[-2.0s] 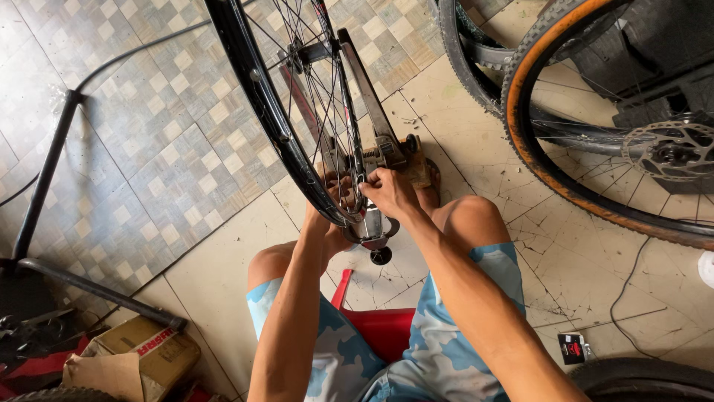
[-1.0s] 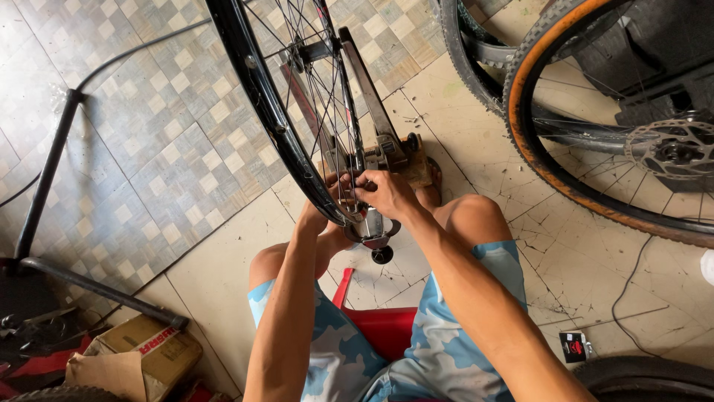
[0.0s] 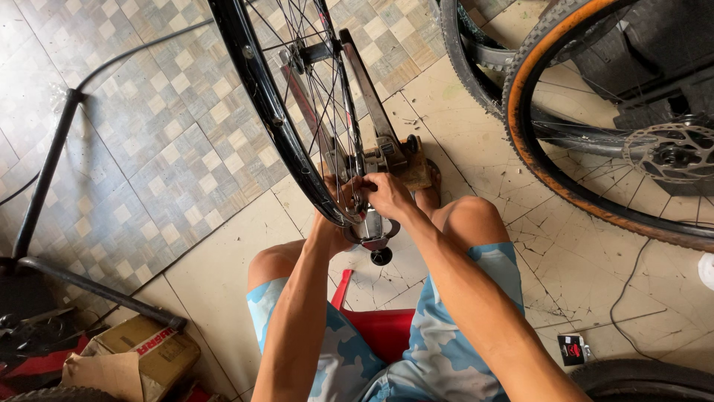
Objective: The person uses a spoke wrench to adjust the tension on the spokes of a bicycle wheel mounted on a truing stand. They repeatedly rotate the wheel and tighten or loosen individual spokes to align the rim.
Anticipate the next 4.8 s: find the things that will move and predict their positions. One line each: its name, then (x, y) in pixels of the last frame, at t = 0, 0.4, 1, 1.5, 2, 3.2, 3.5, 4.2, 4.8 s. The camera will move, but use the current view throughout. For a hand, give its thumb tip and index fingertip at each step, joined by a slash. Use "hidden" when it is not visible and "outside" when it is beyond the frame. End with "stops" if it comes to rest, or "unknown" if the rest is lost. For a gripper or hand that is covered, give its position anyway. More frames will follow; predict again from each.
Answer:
left hand: (359, 175)/(349, 188) (345, 162)/(344, 170) (353, 166)/(344, 181) (338, 173)/(341, 188) (352, 188)/(352, 179) (349, 175)/(350, 178) (349, 176)/(348, 178) (353, 186)/(354, 188) (351, 175)/(341, 185)
right hand: (362, 192)/(358, 189) (358, 186)/(360, 186) (363, 186)/(372, 187) (360, 190)/(364, 188) (356, 195)/(363, 189) (367, 184)/(372, 187) (361, 187)/(364, 188) (356, 193)/(356, 189) (362, 190)/(364, 188)

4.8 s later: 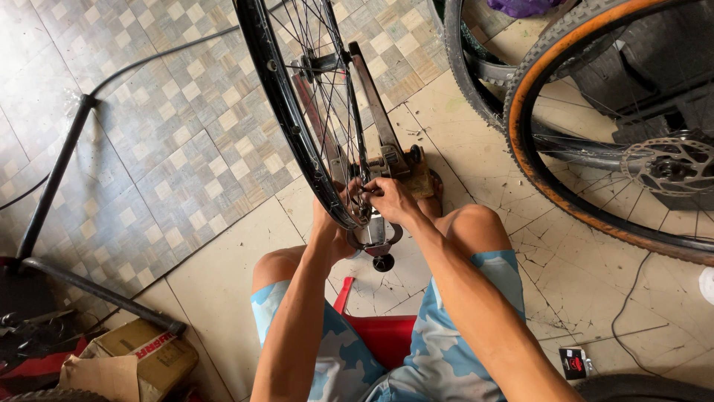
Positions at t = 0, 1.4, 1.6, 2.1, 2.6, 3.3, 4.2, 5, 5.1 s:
black spoked bicycle wheel without tire: (318, 67) (318, 66) (318, 67) (318, 65) (317, 63) (315, 64) (305, 56) (307, 59) (309, 63)
small metal spoke wrench: (365, 190) (365, 174) (366, 175) (366, 172) (366, 167) (373, 161) (378, 185) stops
left hand: (355, 181)/(345, 192) (343, 167)/(356, 170) (344, 167)/(355, 171) (339, 160)/(358, 176) (350, 162)/(360, 170) (362, 175)/(355, 169) (354, 186)/(355, 189) (343, 184)/(345, 190) (340, 184)/(343, 186)
right hand: (365, 196)/(367, 195) (370, 180)/(375, 178) (370, 179)/(374, 178) (369, 178)/(375, 177) (369, 175)/(374, 173) (376, 166)/(380, 166) (380, 189)/(385, 186) stops

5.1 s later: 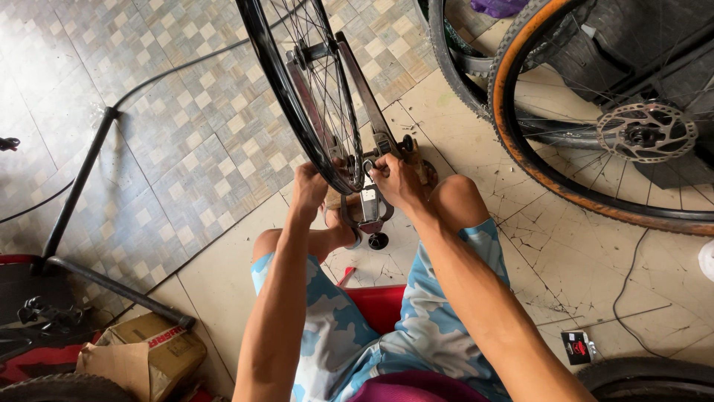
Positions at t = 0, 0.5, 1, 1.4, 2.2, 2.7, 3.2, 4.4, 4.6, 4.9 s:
left hand: (337, 161)/(341, 166) (282, 106)/(289, 101) (329, 167)/(336, 168) (294, 119)/(317, 126) (322, 146)/(335, 151) (339, 164)/(344, 166) (337, 159)/(340, 167) (356, 167)/(354, 171) (355, 163)/(353, 166) (353, 165)/(358, 161)
right hand: (370, 169)/(376, 166) (371, 168)/(377, 166) (371, 169)/(376, 168) (372, 169)/(378, 169) (370, 169)/(375, 168) (370, 171)/(376, 170) (364, 168)/(370, 168) (361, 179)/(363, 179) stops

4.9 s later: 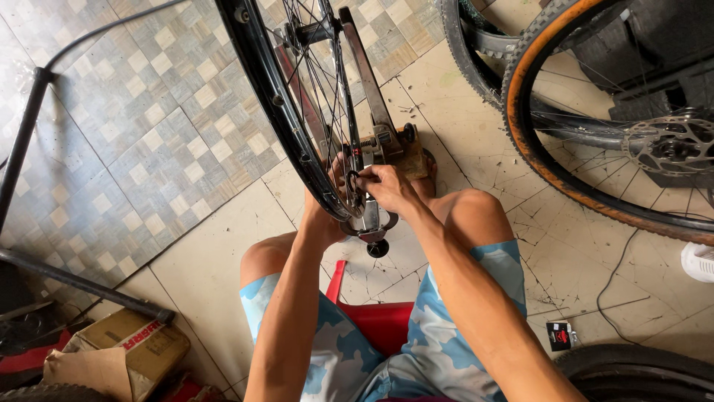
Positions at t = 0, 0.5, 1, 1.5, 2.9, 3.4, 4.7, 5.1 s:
black spoked bicycle wheel without tire: (305, 36) (304, 38) (306, 38) (305, 40) (302, 40) (294, 36) (298, 47) (290, 31)
small metal spoke wrench: (355, 179) (361, 169) (359, 177) (360, 177) (362, 162) (364, 167) stops
left hand: (350, 174)/(355, 166) (345, 166)/(344, 162) (344, 169)/(342, 166) (353, 171)/(353, 177) (356, 173)/(354, 171) (352, 170)/(346, 166) (301, 146)/(321, 138) (323, 163)/(333, 160)
right hand: (360, 182)/(358, 180) (365, 170)/(369, 170) (356, 180)/(362, 180) (355, 184)/(356, 182) (368, 165)/(371, 162) (369, 171)/(374, 168) (374, 179)/(377, 171) (372, 178)/(378, 170)

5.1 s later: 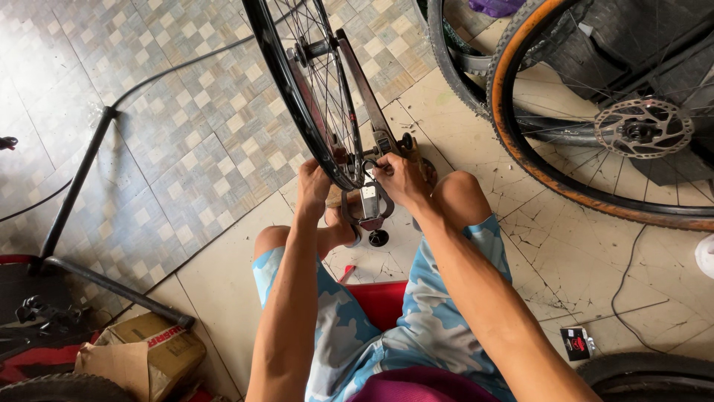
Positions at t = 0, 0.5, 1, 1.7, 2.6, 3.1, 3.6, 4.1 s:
left hand: (333, 155)/(342, 155) (268, 95)/(290, 87) (306, 140)/(329, 151) (273, 103)/(301, 95) (277, 111)/(291, 95) (305, 135)/(333, 145) (329, 155)/(339, 171) (327, 151)/(338, 153)

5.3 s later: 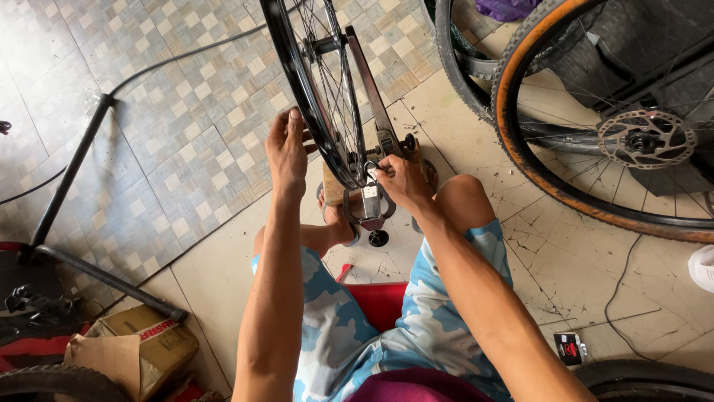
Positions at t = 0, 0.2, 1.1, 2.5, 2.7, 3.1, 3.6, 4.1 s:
left hand: (294, 111)/(306, 110) (300, 114)/(307, 107) (322, 127)/(333, 125) (347, 161)/(343, 166) (348, 160)/(346, 162) (349, 149)/(350, 151) stops
right hand: (375, 172)/(379, 168) (376, 172)/(380, 168) (376, 173)/(380, 170) (373, 168)/(378, 166) (367, 171)/(370, 170) (357, 173)/(365, 172) (357, 171)/(365, 170) (353, 178)/(370, 175)

